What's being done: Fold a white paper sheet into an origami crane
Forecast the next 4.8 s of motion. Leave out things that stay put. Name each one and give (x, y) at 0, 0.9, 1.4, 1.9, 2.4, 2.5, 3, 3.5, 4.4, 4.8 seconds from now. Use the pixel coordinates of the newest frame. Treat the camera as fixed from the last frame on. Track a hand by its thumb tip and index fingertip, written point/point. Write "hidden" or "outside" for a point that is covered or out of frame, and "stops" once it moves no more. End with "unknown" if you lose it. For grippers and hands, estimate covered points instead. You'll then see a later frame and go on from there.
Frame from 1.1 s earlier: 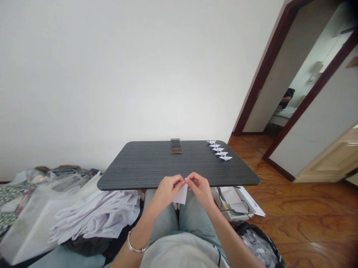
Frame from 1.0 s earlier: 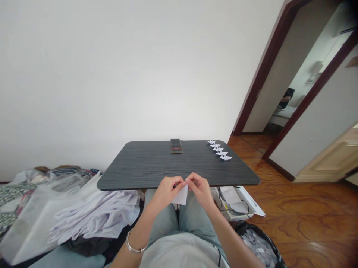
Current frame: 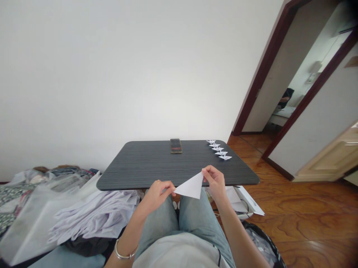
white paper sheet: (192, 187) (185, 192) (186, 192) (191, 186) (190, 182) (189, 183) (190, 185) (185, 178) (183, 176) (182, 182)
left hand: (176, 187)/(176, 197) (187, 182)/(188, 185) (184, 183)/(182, 191) (174, 185)/(174, 193) (167, 179)/(168, 178) (176, 189)/(174, 177) (179, 189)/(184, 185) (172, 178)/(175, 178) (169, 179)/(167, 166) (171, 180)/(175, 180)
right hand: (202, 169)/(203, 175) (190, 175)/(193, 182) (191, 174)/(195, 182) (202, 168)/(205, 176) (203, 167)/(204, 174) (201, 168)/(203, 175) (198, 169)/(200, 175) (189, 178)/(186, 170) (190, 177)/(188, 177) (192, 178)/(190, 177)

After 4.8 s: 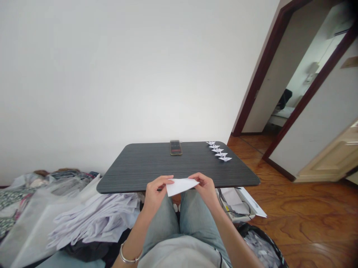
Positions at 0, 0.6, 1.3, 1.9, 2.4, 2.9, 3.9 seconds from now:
left hand: (169, 184)/(173, 184) (176, 191)/(180, 186) (177, 193)/(182, 185) (175, 188)/(177, 189) (173, 180)/(171, 185) (178, 181)/(164, 165) (180, 184)/(171, 167)
right hand: (190, 181)/(188, 180) (187, 189)/(186, 184) (184, 194)/(185, 188) (187, 187)/(186, 188) (188, 181)/(187, 184) stops

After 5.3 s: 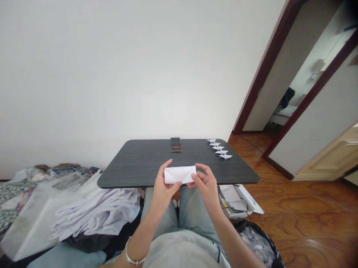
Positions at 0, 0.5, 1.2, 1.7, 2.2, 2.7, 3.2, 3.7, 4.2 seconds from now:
right hand: (191, 174)/(196, 167) (191, 174)/(192, 175) (187, 177)/(186, 178) (188, 176)/(188, 178) (188, 175)/(189, 177) (185, 180)/(186, 181) (184, 180)/(185, 183) (182, 183)/(183, 187) (189, 181)/(192, 185)

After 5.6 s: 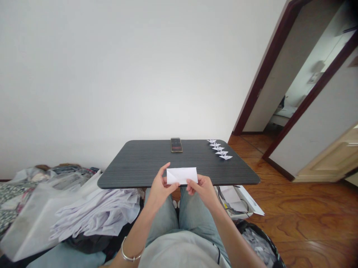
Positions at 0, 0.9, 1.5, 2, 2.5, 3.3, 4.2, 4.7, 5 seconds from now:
left hand: (181, 183)/(170, 164) (179, 177)/(178, 172) (178, 176)/(183, 176) (177, 177)/(178, 176) (179, 177)/(176, 171) (181, 186)/(173, 168) (180, 183)/(171, 165) (177, 184)/(169, 164) (171, 183)/(164, 163)

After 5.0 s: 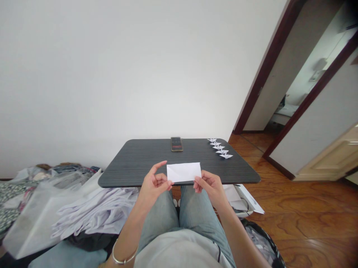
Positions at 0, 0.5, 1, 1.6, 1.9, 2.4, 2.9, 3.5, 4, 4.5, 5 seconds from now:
white paper sheet: (184, 172) (183, 173) (181, 177) (182, 175) (183, 175) (184, 175) (181, 172) (185, 172) (190, 179) (184, 182) (183, 178)
left hand: (174, 181)/(166, 162) (172, 174)/(171, 166) (183, 177)/(178, 168) (176, 174)/(172, 167) (173, 172)/(168, 164) (171, 170)/(172, 167) (171, 174)/(173, 176) (172, 172)/(169, 176) (172, 178)/(178, 165) (172, 185)/(178, 185) (173, 181)/(175, 183)
right hand: (195, 176)/(197, 185) (194, 176)/(196, 185) (192, 174)/(191, 185) (195, 174)/(193, 186) (195, 174)/(193, 185) (195, 173)/(193, 184) (195, 172)/(190, 181) (193, 172)/(189, 173) (191, 174)/(187, 173) (190, 176)/(188, 176) (190, 185)/(186, 182)

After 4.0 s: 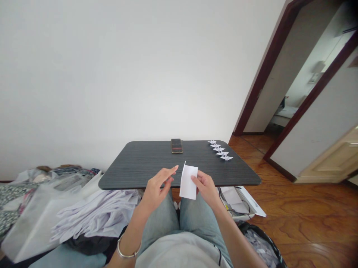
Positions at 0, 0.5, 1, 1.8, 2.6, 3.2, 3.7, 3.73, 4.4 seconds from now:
white paper sheet: (189, 181) (183, 184) (182, 180) (184, 176) stops
left hand: (171, 180)/(177, 168) (171, 188)/(177, 188) (172, 183)/(174, 185) (179, 180)/(180, 177) (183, 179)/(181, 176) (183, 179)/(180, 175) (182, 179)/(177, 177) (182, 179)/(177, 177) (182, 181)/(170, 164)
right hand: (190, 176)/(186, 175) (189, 178)/(187, 179) (189, 187)/(184, 184) (189, 178)/(186, 179) (187, 179)/(186, 180) (185, 180)/(186, 179) (186, 179)/(187, 178) (186, 179)/(187, 179) (189, 177)/(193, 183)

